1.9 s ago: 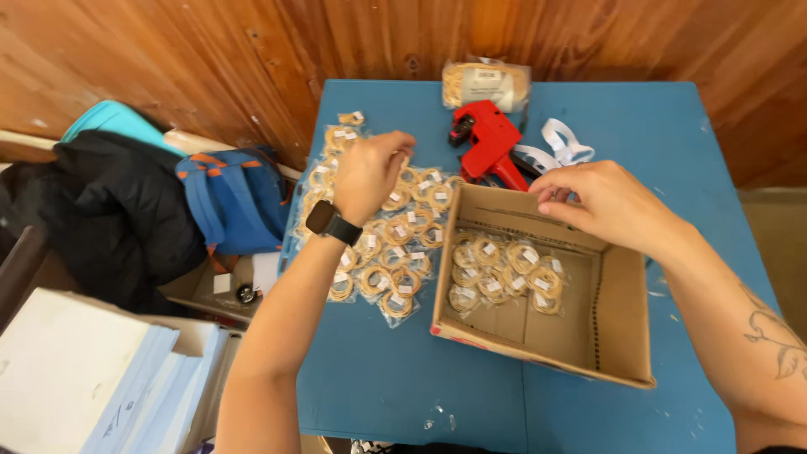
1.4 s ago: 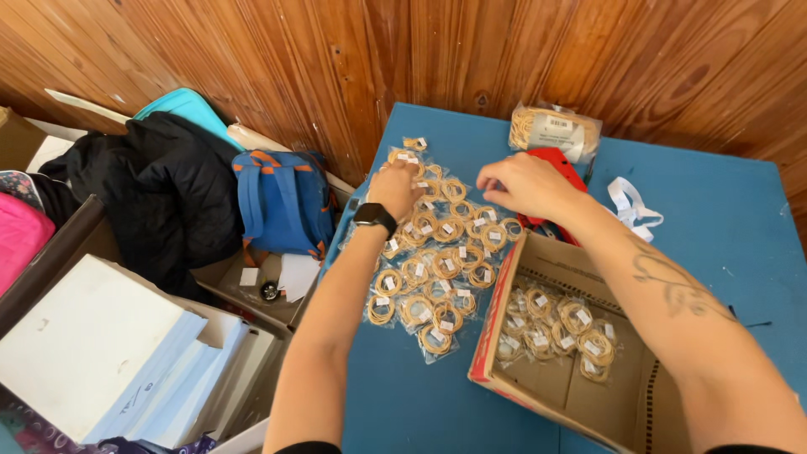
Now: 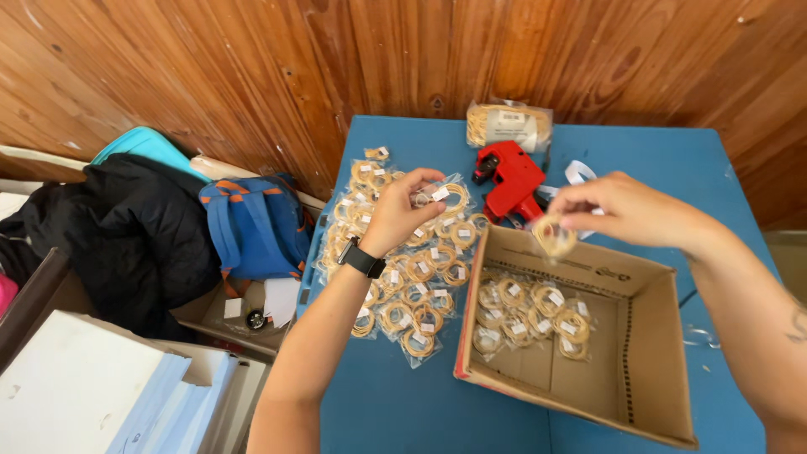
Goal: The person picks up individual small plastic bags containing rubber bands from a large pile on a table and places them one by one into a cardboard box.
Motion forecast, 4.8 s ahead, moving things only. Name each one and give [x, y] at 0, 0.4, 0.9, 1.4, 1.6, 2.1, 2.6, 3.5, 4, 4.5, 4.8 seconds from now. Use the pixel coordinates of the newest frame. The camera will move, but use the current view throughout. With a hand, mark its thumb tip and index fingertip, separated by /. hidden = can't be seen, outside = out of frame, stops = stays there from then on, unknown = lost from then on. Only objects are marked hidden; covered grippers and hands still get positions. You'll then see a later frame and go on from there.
small bag of rubber bands: [552, 236] [524, 370] stops
small bag of rubber bands: [445, 195] [495, 218] [443, 226] [415, 223] [420, 222] [435, 222] [455, 224] [415, 166] [440, 155] [514, 260] [512, 339]
left hand: [446, 202]/[446, 181] [492, 229]/[495, 196] [440, 235]/[431, 203] [414, 228]/[410, 204] [416, 220]/[418, 204] [432, 220]/[423, 187] [434, 199]/[437, 197] [460, 184]/[452, 177] [434, 184]/[431, 170] [239, 208]/[265, 224] [255, 279]/[255, 262]
right hand: [559, 223]/[550, 232] [523, 261]/[537, 198] [475, 188]/[474, 199] [563, 144]/[545, 120] [534, 139]/[520, 111] [440, 215]/[439, 214] [466, 217]/[465, 216] [440, 165]/[432, 164] [460, 154]/[456, 155] [533, 240]/[523, 253] [551, 278]/[539, 255]

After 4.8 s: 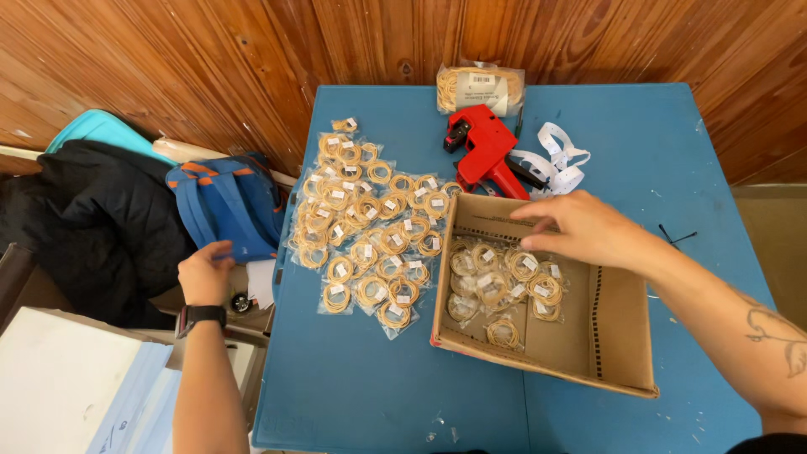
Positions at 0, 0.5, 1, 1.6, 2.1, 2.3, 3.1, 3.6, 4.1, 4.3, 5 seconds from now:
small bag of rubber bands: hidden hidden hidden [428, 149] [523, 198] [535, 192] [512, 315] stops
small bag of rubber bands: hidden hidden [337, 148] [422, 141] [505, 180] [509, 184] [462, 178] [492, 216] [469, 252] stops
small bag of rubber bands: [344, 125] [344, 125] [344, 125] [344, 125] [344, 125] [344, 125] [344, 125] [344, 125] [344, 125] [344, 125] [453, 175]
left hand: [231, 260]/[230, 243] [221, 202]/[236, 222] [351, 149]/[320, 120] [431, 159]/[413, 115] [499, 159]/[509, 148] [507, 170]/[517, 162] [461, 171]/[462, 160] [455, 174]/[458, 165] [323, 128]/[323, 129] [335, 127]/[322, 112] [425, 181]/[435, 173]
right hand: [526, 240]/[514, 218] [514, 205]/[500, 190] [455, 188]/[444, 175] [433, 157]/[429, 119] [522, 192]/[522, 168] [538, 188]/[537, 167] [524, 191]/[515, 166] [512, 217]/[505, 187] [523, 197]/[516, 181] [503, 227]/[489, 214] [483, 159]/[456, 160]

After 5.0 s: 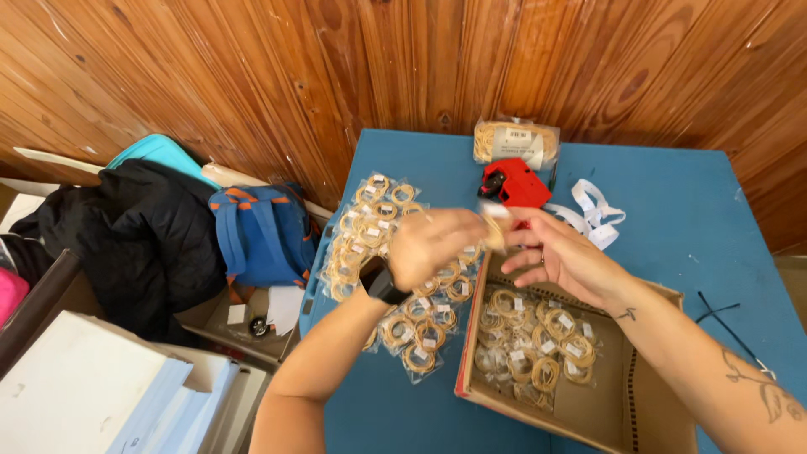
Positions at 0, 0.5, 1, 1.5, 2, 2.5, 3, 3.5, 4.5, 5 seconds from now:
small bag of rubber bands: hidden hidden [400, 269] [518, 280] [545, 364] [545, 364] [545, 364] [545, 364] [545, 364] hidden
small bag of rubber bands: hidden hidden hidden hidden [442, 275] [515, 263] [513, 274] [512, 244] [532, 222] [543, 360]
left hand: [476, 236]/[487, 230] [422, 288]/[412, 272] [410, 279]/[399, 270] [478, 276]/[470, 249] [446, 286]/[447, 270] [521, 272]/[515, 234] [515, 255]/[516, 256] [469, 240]/[482, 261] [503, 291]/[504, 311] [397, 332]/[387, 316]
right hand: [535, 220]/[504, 217] [561, 281]/[552, 235] [538, 311]/[522, 284] [536, 280]/[527, 277] [572, 280]/[559, 249] [522, 272]/[522, 250] [525, 277]/[524, 259] [525, 251]/[525, 237] [547, 230]/[552, 222] [569, 305]/[552, 267]

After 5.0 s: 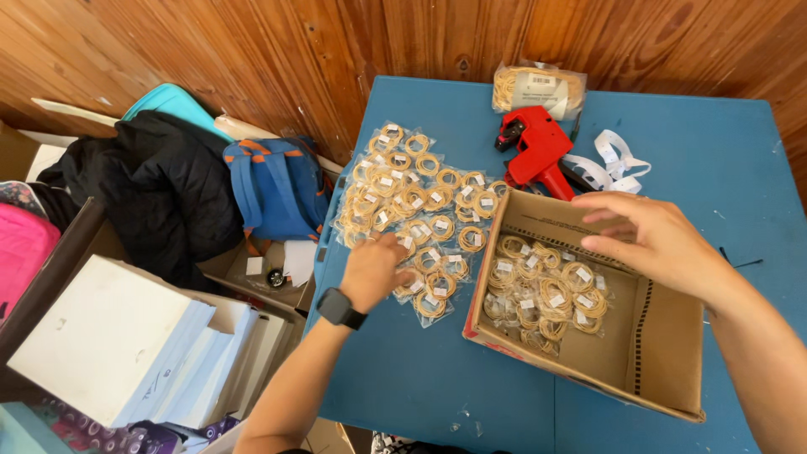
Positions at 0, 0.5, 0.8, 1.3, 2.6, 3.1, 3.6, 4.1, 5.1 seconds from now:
small bag of rubber bands: [407, 282] [406, 282] [441, 238] [497, 242] [552, 306] hidden hidden hidden hidden
small bag of rubber bands: hidden hidden hidden hidden [368, 292] [444, 257] [551, 228] [536, 277] [536, 277]
small bag of rubber bands: [427, 259] [427, 259] [427, 259] [427, 259] [427, 259] [427, 259] [427, 259] [427, 259] [498, 226]
left hand: [411, 276]/[401, 260] [400, 284]/[407, 270] [445, 241]/[439, 221] [510, 243]/[506, 217] [361, 292]/[360, 281] [446, 263]/[442, 245] [454, 236]/[450, 229] [435, 245]/[436, 235] [499, 218]/[499, 206]
right hand: [586, 244]/[571, 207] [549, 248]/[534, 220] [500, 257]/[486, 217] [507, 242]/[507, 233] [574, 239]/[564, 219] [481, 264]/[471, 233] [575, 231]/[567, 227] [577, 248]/[562, 232] [507, 225]/[503, 206]

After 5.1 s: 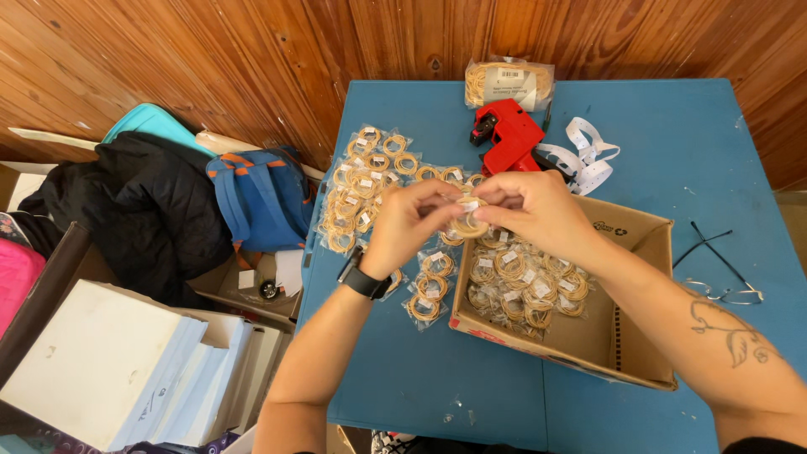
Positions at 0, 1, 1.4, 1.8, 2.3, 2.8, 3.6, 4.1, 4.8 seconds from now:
small bag of rubber bands: [469, 217] [508, 267] [508, 267] [508, 267] [508, 267] [508, 267] hidden hidden hidden
small bag of rubber bands: [438, 264] [434, 254] [427, 221] [429, 228] [513, 212] [493, 237] hidden hidden hidden
small bag of rubber bands: [431, 286] [431, 286] [431, 286] [431, 286] [431, 286] [427, 284] [522, 220] [517, 285] hidden
small bag of rubber bands: [424, 308] [424, 308] [424, 308] [424, 308] [424, 308] [424, 308] [424, 308] [422, 275] [561, 251]
left hand: [467, 209]/[466, 197] [437, 252]/[430, 249] [441, 228]/[423, 184] [431, 236]/[409, 195] [422, 263]/[417, 254] [418, 287]/[417, 280] [424, 244]/[416, 248] [425, 278]/[417, 271] [422, 213]/[410, 224]
right hand: [475, 215]/[471, 197] [521, 226]/[506, 206] [439, 215]/[428, 181] [432, 199]/[429, 182] [520, 199]/[511, 185] [515, 204]/[501, 179] [527, 216]/[515, 199] [537, 222]/[520, 192] [588, 221]/[576, 178]

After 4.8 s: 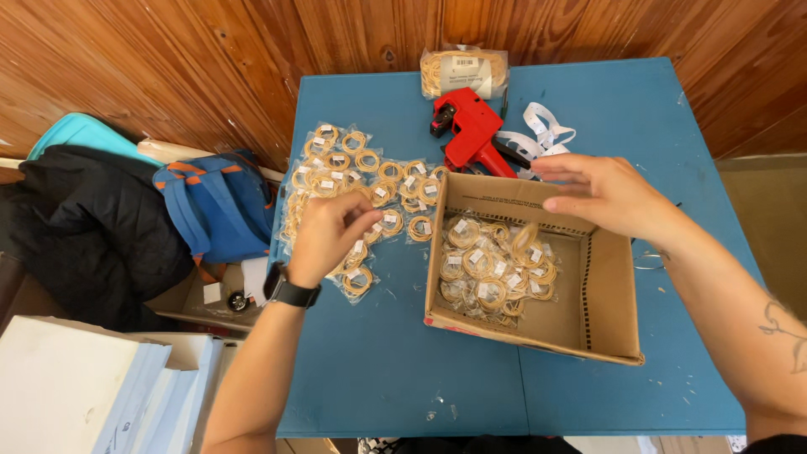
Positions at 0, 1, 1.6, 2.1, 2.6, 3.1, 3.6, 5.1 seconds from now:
small bag of rubber bands: [357, 280] [389, 251] [414, 193] [387, 152] [508, 260] [525, 325] stops
small bag of rubber bands: hidden hidden [341, 244] [341, 244] [341, 244] [346, 248] [390, 215] [417, 212]
left hand: [382, 212]/[371, 226] [392, 250]/[378, 247] [331, 143]/[352, 166] [417, 170]/[407, 175] [340, 227]/[337, 231] [355, 259]/[340, 233] [401, 223]/[398, 171] [390, 224]/[388, 236]
right hand: [548, 207]/[533, 164] [473, 226]/[453, 197] [418, 198]/[426, 193] [393, 152]/[388, 140] [507, 213]/[489, 189] [450, 225]/[437, 197] [392, 229]/[388, 197] [423, 196]/[422, 183]

